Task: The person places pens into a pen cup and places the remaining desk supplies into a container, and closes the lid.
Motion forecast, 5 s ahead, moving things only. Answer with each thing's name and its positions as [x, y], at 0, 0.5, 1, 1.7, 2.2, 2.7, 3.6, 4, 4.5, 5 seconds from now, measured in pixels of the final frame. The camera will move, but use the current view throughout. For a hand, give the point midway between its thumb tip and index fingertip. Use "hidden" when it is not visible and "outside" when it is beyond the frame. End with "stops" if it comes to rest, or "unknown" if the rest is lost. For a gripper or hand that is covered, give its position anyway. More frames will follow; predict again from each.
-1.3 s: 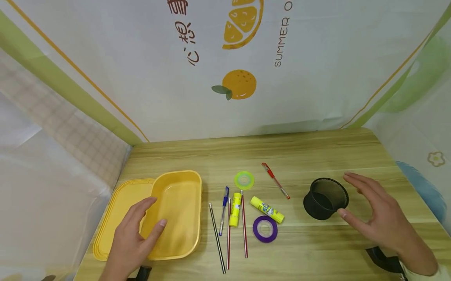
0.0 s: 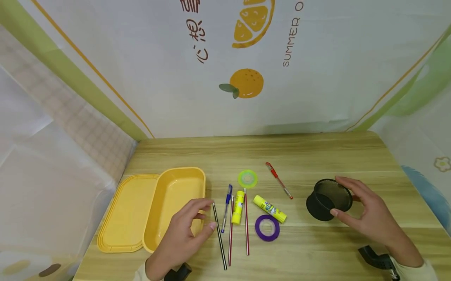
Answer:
left hand: [212, 213] [226, 220] [234, 226] [232, 227] [221, 228] [220, 229] [223, 228] [222, 228] [223, 230] [227, 226]

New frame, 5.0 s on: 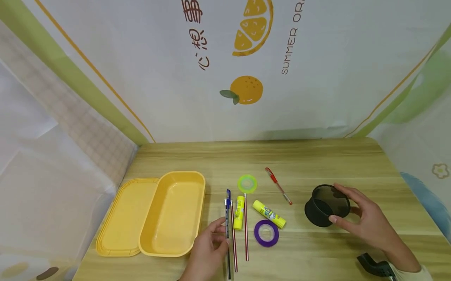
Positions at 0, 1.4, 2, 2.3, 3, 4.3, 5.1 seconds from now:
black striped pencil: [228, 239] [254, 209] [264, 199] [271, 194] [293, 178] [313, 191] [312, 193]
left hand: [226, 231] [251, 202] [262, 193] [268, 188] [290, 175] [311, 186] [311, 186]

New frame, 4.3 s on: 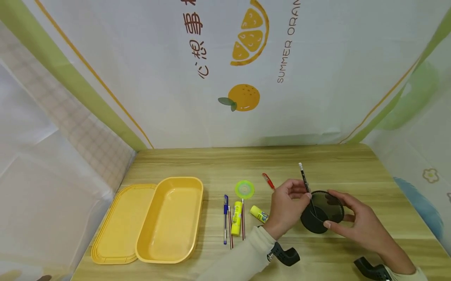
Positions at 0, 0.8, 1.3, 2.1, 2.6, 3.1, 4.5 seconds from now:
black striped pencil: [309, 195] [309, 198] [306, 200] [314, 206] stops
left hand: [308, 190] [307, 190] [306, 191] [302, 191] [291, 189] [272, 184] [228, 198]

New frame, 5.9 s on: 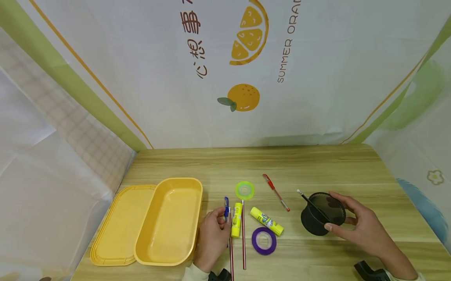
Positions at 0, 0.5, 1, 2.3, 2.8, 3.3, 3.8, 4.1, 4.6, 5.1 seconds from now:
blue capped pen: [226, 221] [226, 221] [226, 222] [238, 212] [242, 207] [254, 204] [268, 197] [281, 196] [295, 195] [300, 194]
left hand: [223, 217] [223, 219] [223, 218] [235, 209] [239, 203] [250, 201] [265, 195] [279, 193] [292, 193] [297, 191]

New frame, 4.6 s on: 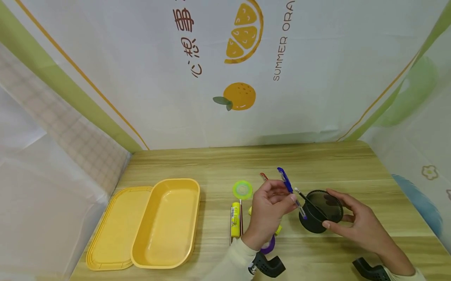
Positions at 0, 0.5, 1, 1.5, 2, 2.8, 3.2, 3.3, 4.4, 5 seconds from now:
blue capped pen: [292, 194] [298, 193] [301, 192] [302, 192] [307, 197] [314, 207] stops
left hand: [290, 192] [295, 190] [297, 189] [298, 189] [301, 193] [304, 197] [300, 195] [298, 194] [263, 195] [243, 205]

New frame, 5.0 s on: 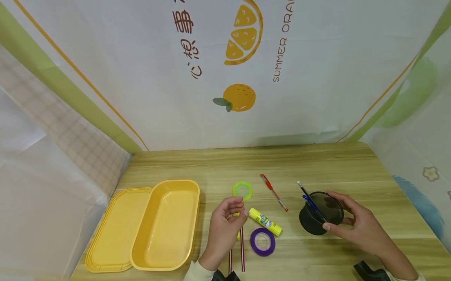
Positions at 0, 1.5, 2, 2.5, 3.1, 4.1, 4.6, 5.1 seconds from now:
red striped pencil: [230, 258] [230, 245] [231, 246] [229, 250] [230, 247] [234, 241] [241, 232] [252, 228]
left hand: [243, 207] [228, 235] [231, 236] [228, 236] [226, 233] [229, 225] [235, 216] [244, 209]

